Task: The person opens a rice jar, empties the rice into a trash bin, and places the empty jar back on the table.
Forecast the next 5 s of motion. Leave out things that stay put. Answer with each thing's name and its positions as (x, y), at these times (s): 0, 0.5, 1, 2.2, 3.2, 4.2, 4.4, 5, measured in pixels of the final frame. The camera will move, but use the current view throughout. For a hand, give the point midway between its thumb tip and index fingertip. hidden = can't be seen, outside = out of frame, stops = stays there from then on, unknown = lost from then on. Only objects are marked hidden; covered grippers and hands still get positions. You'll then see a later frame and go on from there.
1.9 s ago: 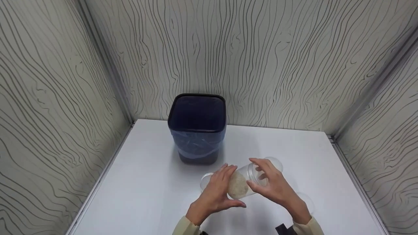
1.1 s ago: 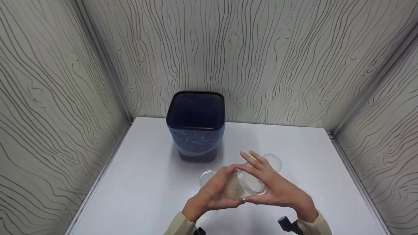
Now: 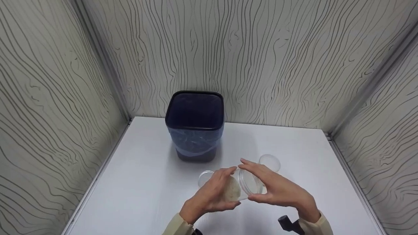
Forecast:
right hand: (249, 186) (253, 172) (248, 188) (250, 181) (252, 175) (254, 180) (255, 174) (249, 183)

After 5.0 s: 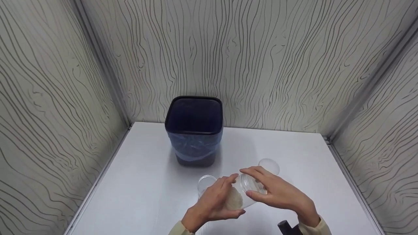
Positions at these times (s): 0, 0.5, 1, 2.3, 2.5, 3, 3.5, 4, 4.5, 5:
clear plastic rice jar: (241, 193) (233, 185) (218, 168) (197, 143) (196, 141) (195, 135) (192, 129) (187, 124) (182, 121) (179, 116)
clear round jar lid: (253, 185) (261, 181) (265, 185) (272, 198) (273, 200) (272, 205) (272, 208) (273, 209) (277, 211) (278, 213)
left hand: (247, 198) (238, 192) (224, 175) (201, 150) (200, 147) (199, 143) (197, 136) (193, 130) (188, 127) (185, 122)
right hand: (248, 187) (256, 180) (261, 183) (267, 197) (268, 199) (268, 205) (267, 210) (268, 211) (271, 213) (273, 215)

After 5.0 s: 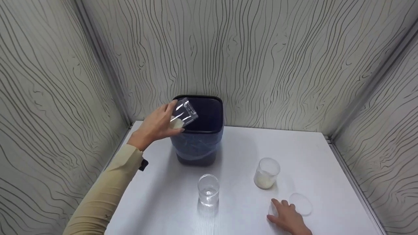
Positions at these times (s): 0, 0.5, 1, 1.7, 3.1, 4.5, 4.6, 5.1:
clear plastic rice jar: (180, 116) (175, 111) (172, 112) stops
left hand: (186, 121) (181, 118) (179, 118) (177, 119) stops

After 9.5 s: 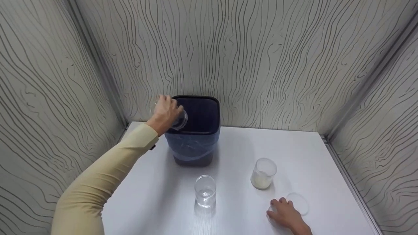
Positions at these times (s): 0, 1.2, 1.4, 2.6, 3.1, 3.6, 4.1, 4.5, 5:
clear plastic rice jar: (172, 115) (171, 114) (170, 114) (175, 113) (176, 116) (175, 119) (175, 125) (172, 138) (171, 153)
left hand: (180, 119) (181, 122) (180, 121) (181, 119) (183, 121) (179, 126) (178, 133) (177, 144) (177, 160)

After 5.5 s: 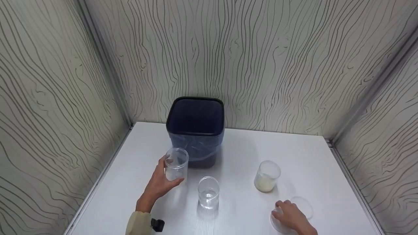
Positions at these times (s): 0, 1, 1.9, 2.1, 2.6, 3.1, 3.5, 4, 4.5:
clear plastic rice jar: (176, 166) (176, 185) (178, 191) stops
lidded plastic rice jar: (267, 176) (267, 176) (267, 176) (267, 176) (267, 176) (267, 176) (266, 176) (260, 178) (255, 172)
left hand: (181, 172) (180, 188) (181, 196) (181, 197) (179, 197) (181, 195) (180, 190) (186, 184) (196, 181)
right hand: (277, 215) (279, 208) (285, 176) (282, 172) (268, 172) (266, 173) (267, 173) (264, 171) (261, 168)

